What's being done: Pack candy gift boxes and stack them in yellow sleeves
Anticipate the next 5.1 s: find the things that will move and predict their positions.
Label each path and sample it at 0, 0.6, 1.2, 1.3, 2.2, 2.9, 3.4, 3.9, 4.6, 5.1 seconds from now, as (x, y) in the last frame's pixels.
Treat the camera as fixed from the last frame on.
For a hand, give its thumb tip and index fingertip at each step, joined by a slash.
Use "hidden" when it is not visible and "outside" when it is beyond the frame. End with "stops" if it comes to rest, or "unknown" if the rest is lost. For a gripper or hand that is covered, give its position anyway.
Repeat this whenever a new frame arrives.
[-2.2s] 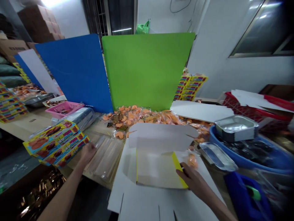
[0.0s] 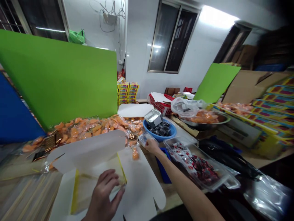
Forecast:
yellow printed candy gift box: (97, 181) (100, 175) stops
small foil tray: (146, 140) (146, 138) (142, 141) (145, 145) (172, 171) (165, 165) (163, 163) (153, 160) (110, 184) (97, 185)
red and white sauce packet: hidden hidden hidden hidden (170, 175) (163, 168) (161, 165) (151, 162) (105, 188) (93, 187)
red patterned seasoning packet: hidden hidden hidden hidden hidden (191, 153) (160, 161) (150, 157) (104, 178) (96, 177)
black wrapped candy: hidden hidden hidden hidden hidden hidden (162, 128) (160, 131) (108, 192) (97, 188)
left hand: (121, 186)/(121, 188) (145, 146)/(142, 148) (140, 140)/(140, 139) (143, 144)/(143, 143) (164, 160)/(167, 164) (158, 156)/(162, 159) (156, 153)/(159, 155) (145, 152)/(150, 154) (65, 188)/(64, 194) unknown
right hand: (147, 146)/(146, 147) (147, 146)/(146, 147) (187, 157)/(188, 154) (189, 156)/(189, 155) (190, 166)/(190, 163) (190, 151)/(191, 153) (162, 132)/(160, 130) (160, 131)/(160, 130) (111, 180)/(114, 184) (103, 179)/(107, 180)

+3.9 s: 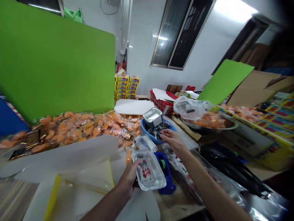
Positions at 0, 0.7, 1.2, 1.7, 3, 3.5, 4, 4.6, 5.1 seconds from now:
small foil tray: (148, 169) (95, 198) (82, 195) (80, 193) (78, 192) (76, 193) (77, 195) stops
red and white sauce packet: (146, 173) (85, 206) (74, 198) (72, 198) hidden hidden hidden hidden hidden
red patterned seasoning packet: (145, 166) (86, 193) (80, 186) (78, 186) hidden hidden hidden hidden hidden
black wrapped candy: (159, 134) (89, 211) (78, 201) (77, 200) hidden hidden hidden hidden hidden
brown foil packet: hidden hidden hidden outside (81, 188) (79, 189) (79, 195) stops
wrapped orange candy: (129, 156) (129, 156) (129, 156) (129, 156) (131, 157) (131, 164) (102, 185) stops
wrapped orange candy: hidden hidden hidden hidden hidden hidden hidden (134, 136) (92, 175)
left hand: (139, 159)/(145, 162) (30, 210)/(28, 217) unknown
right hand: (159, 135)/(159, 133) (93, 197)/(98, 200) (87, 189)/(92, 191) (87, 188)/(89, 187) (128, 163)/(133, 161) (125, 167)/(128, 168) (116, 154)/(115, 157) (132, 138)/(135, 138) (102, 170)/(99, 168)

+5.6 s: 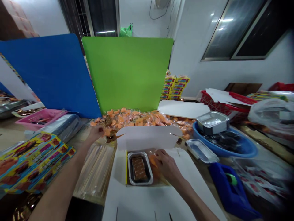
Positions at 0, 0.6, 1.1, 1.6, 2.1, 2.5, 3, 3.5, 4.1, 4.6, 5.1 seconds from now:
yellow printed candy gift box: (149, 166) (149, 166) (149, 166) (149, 166) (148, 168) (148, 168) (150, 151) (148, 152) stops
wrapped orange candy: (153, 160) (160, 167) (160, 167) (160, 167) (160, 167) hidden hidden hidden hidden hidden hidden
wrapped orange candy: hidden (104, 214) (138, 165) (144, 169) (144, 169) hidden hidden hidden hidden hidden hidden
wrapped orange candy: (107, 132) (88, 184) (95, 151) (97, 149) stops
left hand: (105, 132)/(103, 133) (85, 177)/(76, 182) (92, 149)/(90, 151) (117, 147)/(114, 141) (128, 162)/(131, 153) (132, 178)/(132, 158) (138, 156)/(136, 147) (137, 148)/(136, 144) (133, 143)/(131, 136) (134, 138)/(133, 142) (131, 136)/(130, 139)
right hand: (158, 158)/(155, 158) (107, 209)/(103, 207) (144, 157)/(143, 162) (168, 149)/(171, 146) (170, 162)/(165, 155) (170, 188)/(166, 161) (178, 150)/(174, 142) (173, 143)/(173, 143) (168, 156)/(166, 148) stops

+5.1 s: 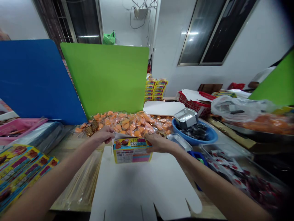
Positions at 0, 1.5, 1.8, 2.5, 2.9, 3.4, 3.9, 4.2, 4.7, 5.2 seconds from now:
yellow printed candy gift box: (132, 150) (138, 149) (139, 148) (138, 159) (135, 150) (119, 152) outside outside outside outside
strip of clear tape: hidden (205, 168) (188, 167) (141, 165) (139, 157) hidden hidden hidden hidden hidden
white die-cut box blank: (144, 184) (144, 184) (144, 184) (144, 184) (144, 184) (144, 184) (144, 184) (144, 184) (144, 184) (145, 178)
left hand: (115, 137)/(115, 140) (131, 152)/(139, 148) (132, 150)/(140, 147) (132, 168)/(140, 160) (139, 156)/(137, 146) (118, 153)/(120, 148) outside (5, 172)/outside (34, 163)/(20, 151) (113, 155)/(116, 153)
right hand: (148, 151)/(147, 143) (210, 174)/(209, 177) unknown

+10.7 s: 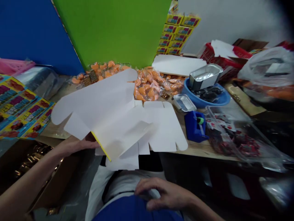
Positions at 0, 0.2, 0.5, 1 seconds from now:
left hand: (101, 143)/(104, 131) (100, 144)/(93, 143) (110, 178)/(94, 184) (119, 194)/(116, 201)
right hand: (146, 214)/(134, 199) (155, 218)/(137, 214) (155, 202)/(154, 215) (156, 209)/(154, 209)

